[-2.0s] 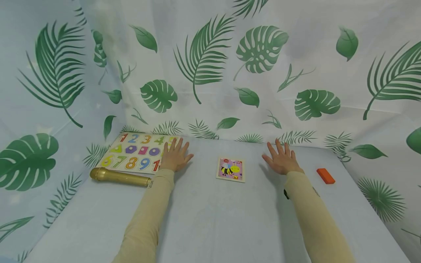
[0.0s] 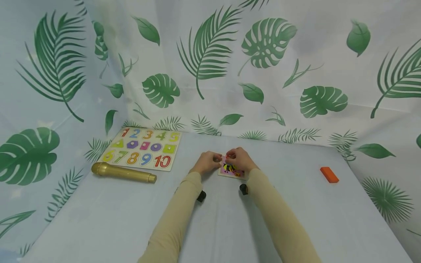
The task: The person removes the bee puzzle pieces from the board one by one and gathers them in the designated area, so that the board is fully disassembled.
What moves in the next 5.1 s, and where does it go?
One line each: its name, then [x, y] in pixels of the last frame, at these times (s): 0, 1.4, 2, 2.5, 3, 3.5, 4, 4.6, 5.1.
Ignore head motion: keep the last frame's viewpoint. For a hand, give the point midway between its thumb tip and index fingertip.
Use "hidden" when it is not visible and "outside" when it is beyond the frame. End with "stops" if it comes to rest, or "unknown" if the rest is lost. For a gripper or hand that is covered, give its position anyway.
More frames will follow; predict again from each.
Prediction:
pink puzzle piece with red spot: [225, 159] [224, 158] [242, 156] [263, 159] stops
right hand: [233, 158] [231, 158] [249, 154] [268, 157] stops

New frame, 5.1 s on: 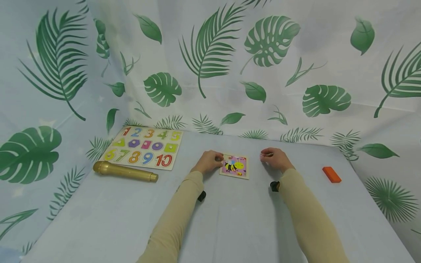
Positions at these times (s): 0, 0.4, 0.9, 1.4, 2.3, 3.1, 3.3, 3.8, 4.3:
right hand: [268, 156] [256, 151] [239, 156] stops

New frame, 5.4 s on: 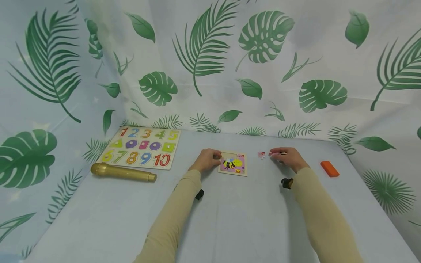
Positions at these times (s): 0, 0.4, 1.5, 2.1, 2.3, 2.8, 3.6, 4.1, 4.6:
right hand: [278, 154] [277, 155] [271, 151] [246, 156] stops

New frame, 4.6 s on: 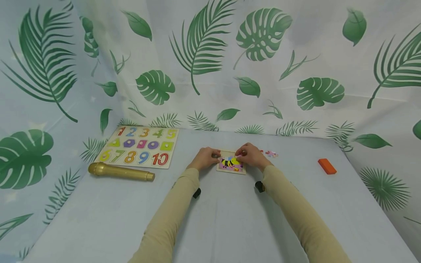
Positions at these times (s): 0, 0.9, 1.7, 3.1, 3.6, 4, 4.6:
pink corner puzzle piece with yellow patch: [240, 154] [240, 154] [240, 154] [285, 156] stops
right hand: [243, 157] [243, 157] [244, 157] [289, 156] stops

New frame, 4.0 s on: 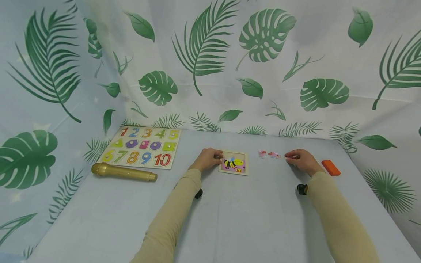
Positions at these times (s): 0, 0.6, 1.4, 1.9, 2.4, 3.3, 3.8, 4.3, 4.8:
right hand: [292, 158] [292, 158] [292, 158] [292, 155] [260, 152] [233, 159] stops

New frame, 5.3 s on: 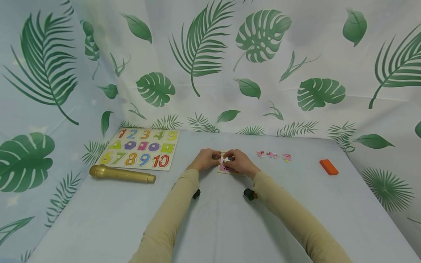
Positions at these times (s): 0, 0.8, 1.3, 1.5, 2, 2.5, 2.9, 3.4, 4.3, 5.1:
puzzle piece with striped bee tail: [225, 161] [224, 161] [224, 161] [224, 161] [225, 161] [225, 161] [224, 161] [225, 161] [244, 156] [260, 162]
right hand: [231, 160] [230, 162] [229, 162] [230, 162] [230, 161] [230, 161] [231, 161] [230, 161] [252, 155] [268, 163]

